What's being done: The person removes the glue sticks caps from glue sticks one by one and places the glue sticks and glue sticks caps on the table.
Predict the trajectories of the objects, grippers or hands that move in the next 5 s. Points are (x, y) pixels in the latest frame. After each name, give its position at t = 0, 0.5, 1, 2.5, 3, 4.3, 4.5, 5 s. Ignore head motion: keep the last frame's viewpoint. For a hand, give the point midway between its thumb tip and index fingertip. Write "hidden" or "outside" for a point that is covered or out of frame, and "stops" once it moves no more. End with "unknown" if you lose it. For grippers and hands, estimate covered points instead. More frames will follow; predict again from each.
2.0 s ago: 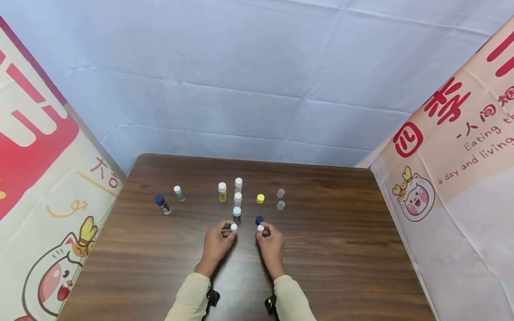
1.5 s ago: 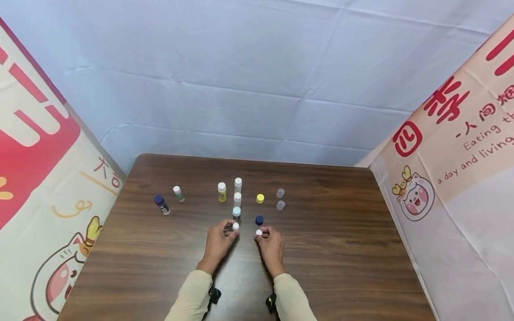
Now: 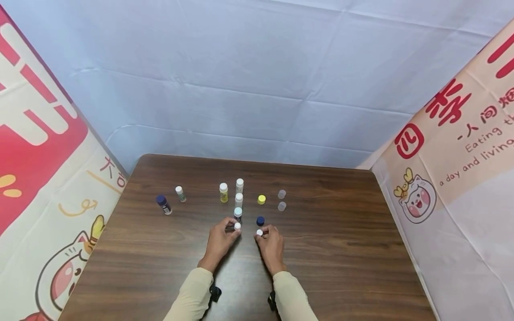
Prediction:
small green glue stick: (181, 196) (181, 196) (181, 196) (182, 194) (181, 196) (200, 205) (200, 205) (205, 209)
small white cap: (178, 190) (178, 190) (178, 190) (179, 189) (178, 190) (197, 199) (197, 199) (202, 202)
left hand: (245, 228) (242, 227) (209, 216) (187, 190) (189, 192) (207, 201) (207, 201) (212, 205)

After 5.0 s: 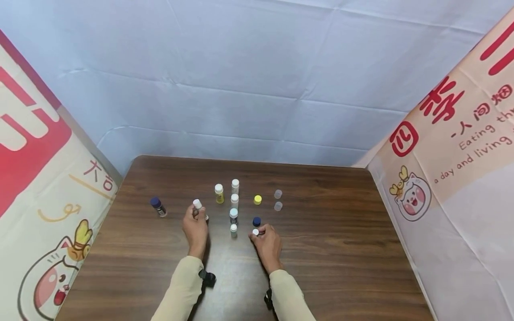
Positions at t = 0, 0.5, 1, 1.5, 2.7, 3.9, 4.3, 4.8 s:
small green glue stick: (200, 210) (206, 214) (209, 219) (212, 220) (216, 220) (231, 223) (236, 226) (238, 227)
small white cap: (197, 203) (203, 207) (207, 211) (210, 212) (217, 212) (239, 213) (245, 215) (249, 218)
left hand: (207, 206) (213, 210) (215, 213) (218, 214) (223, 217) (242, 220) (248, 223) (250, 224)
right hand: (260, 233) (260, 232) (260, 231) (260, 231) (264, 225) (254, 216) stops

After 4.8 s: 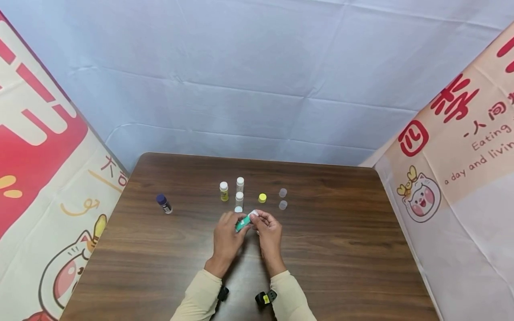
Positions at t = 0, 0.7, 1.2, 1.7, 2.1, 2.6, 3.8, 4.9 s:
small green glue stick: (243, 224) (241, 221) (229, 215) (222, 216) (221, 221) (223, 226) (225, 228) (226, 228)
small white cap: (254, 215) (257, 212) (268, 212) (278, 214) (279, 220) (279, 226) (278, 231) (277, 232)
left hand: (255, 221) (251, 219) (238, 214) (231, 216) (231, 221) (232, 224) stops
right hand: (259, 213) (263, 210) (274, 210) (284, 212) (285, 218) (285, 224) (284, 229) (283, 233)

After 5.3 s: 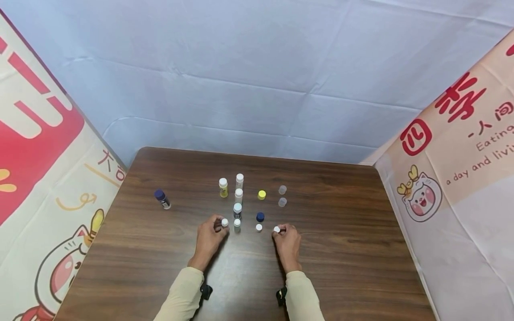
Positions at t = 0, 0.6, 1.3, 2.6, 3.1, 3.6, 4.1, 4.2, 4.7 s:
dark blue glue stick: (165, 202) (165, 202) (165, 202) (171, 201) (190, 206) (204, 208) (213, 209) (214, 210) (229, 216)
dark blue cap: (160, 194) (160, 194) (160, 194) (168, 192) (192, 196) (206, 196) (220, 198) (221, 198) (239, 206)
left hand: (232, 224) (208, 220) (167, 206) (181, 200) (199, 204) (213, 206) (223, 206) (225, 207) (239, 213)
right hand: (282, 231) (282, 231) (282, 230) (282, 231) (282, 230) (282, 229) (284, 222) (284, 221) (280, 216)

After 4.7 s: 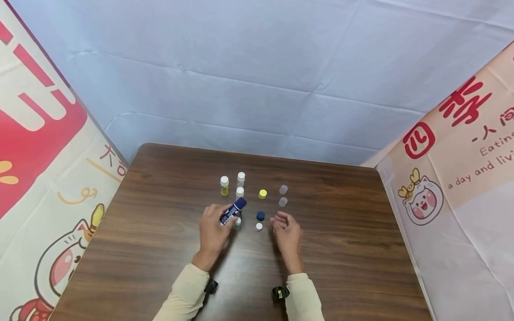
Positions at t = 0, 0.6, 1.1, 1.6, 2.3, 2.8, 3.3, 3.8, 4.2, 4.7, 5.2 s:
dark blue glue stick: (230, 214) (246, 220) (249, 222) (247, 220) (218, 200) (214, 197) (215, 201) (219, 204) stops
dark blue cap: (240, 204) (256, 212) (258, 215) (262, 211) (279, 211) (282, 214) stops
left hand: (240, 212) (253, 219) (256, 220) (252, 218) (227, 201) (221, 197) (222, 199) (225, 202) stops
right hand: (281, 215) (268, 213) (266, 213) (270, 210) (286, 209) (287, 212) (287, 214) (286, 213) (285, 211) (283, 213) (282, 215)

